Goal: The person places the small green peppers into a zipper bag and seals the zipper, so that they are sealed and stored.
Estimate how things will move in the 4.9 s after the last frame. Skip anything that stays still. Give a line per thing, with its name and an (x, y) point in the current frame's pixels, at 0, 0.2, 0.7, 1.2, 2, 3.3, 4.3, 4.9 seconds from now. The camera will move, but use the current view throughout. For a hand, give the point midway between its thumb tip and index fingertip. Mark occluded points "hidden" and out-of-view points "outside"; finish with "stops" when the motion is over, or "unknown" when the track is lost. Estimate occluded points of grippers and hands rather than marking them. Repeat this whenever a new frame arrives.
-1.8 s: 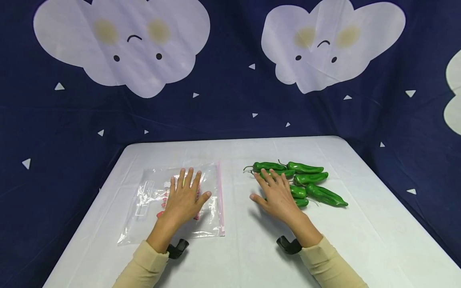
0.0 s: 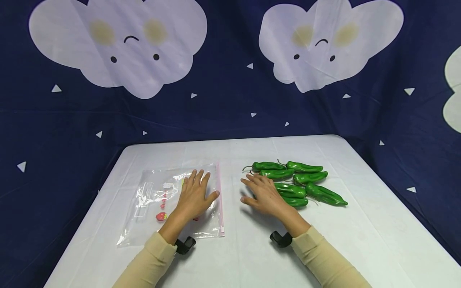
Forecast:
right hand: (242, 189) (241, 190) (238, 191) (234, 192) (232, 195) (230, 195) (222, 197) unknown

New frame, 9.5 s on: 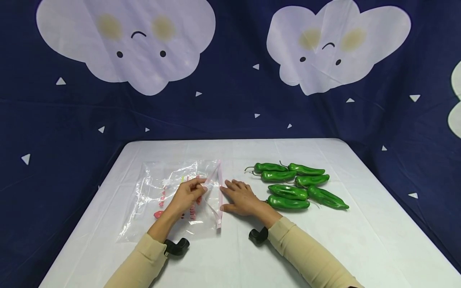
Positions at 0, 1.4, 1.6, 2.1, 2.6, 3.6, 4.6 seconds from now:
left hand: (208, 185) (202, 184) (201, 183) (198, 182) (196, 181) (193, 181) (198, 181)

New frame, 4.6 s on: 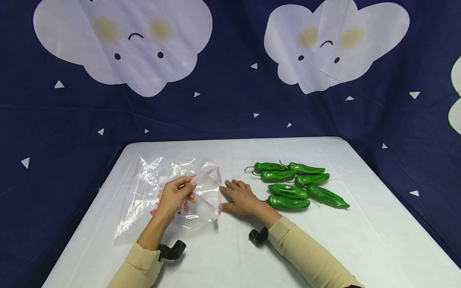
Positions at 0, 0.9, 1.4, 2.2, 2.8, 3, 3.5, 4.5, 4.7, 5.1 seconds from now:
right hand: (220, 197) (219, 194) (225, 190) (240, 189) (256, 189) (262, 192) (276, 197) (290, 202) stops

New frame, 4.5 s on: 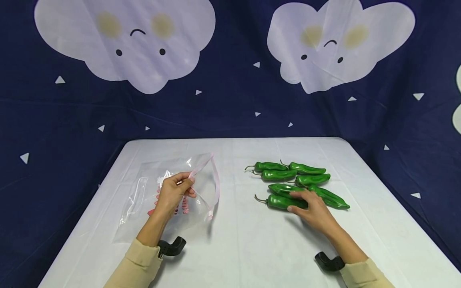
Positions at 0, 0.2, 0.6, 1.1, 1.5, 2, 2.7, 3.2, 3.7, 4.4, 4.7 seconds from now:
small green pepper: (287, 203) (287, 202) (288, 203) (288, 203) (288, 203) (287, 201) (280, 194) (271, 188) (262, 179) (246, 179) (238, 181)
right hand: (290, 202) (291, 203) (293, 204) (295, 205) (296, 205) (298, 202) (290, 194) (281, 187) (272, 180) (254, 177) (247, 179)

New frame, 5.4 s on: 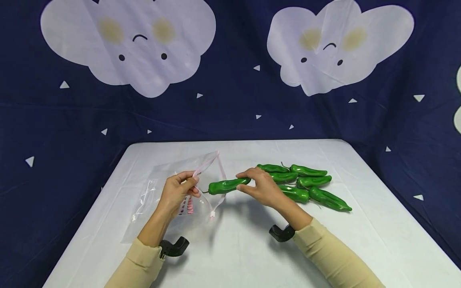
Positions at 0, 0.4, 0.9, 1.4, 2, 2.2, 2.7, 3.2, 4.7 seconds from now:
small green pepper: (228, 186) (224, 187) (219, 187) (215, 188) (211, 188) (210, 189) (207, 189) (205, 190) (202, 191)
right hand: (237, 183) (233, 183) (227, 184) (222, 185) (218, 187) (215, 187) (212, 188) (210, 188) (246, 177)

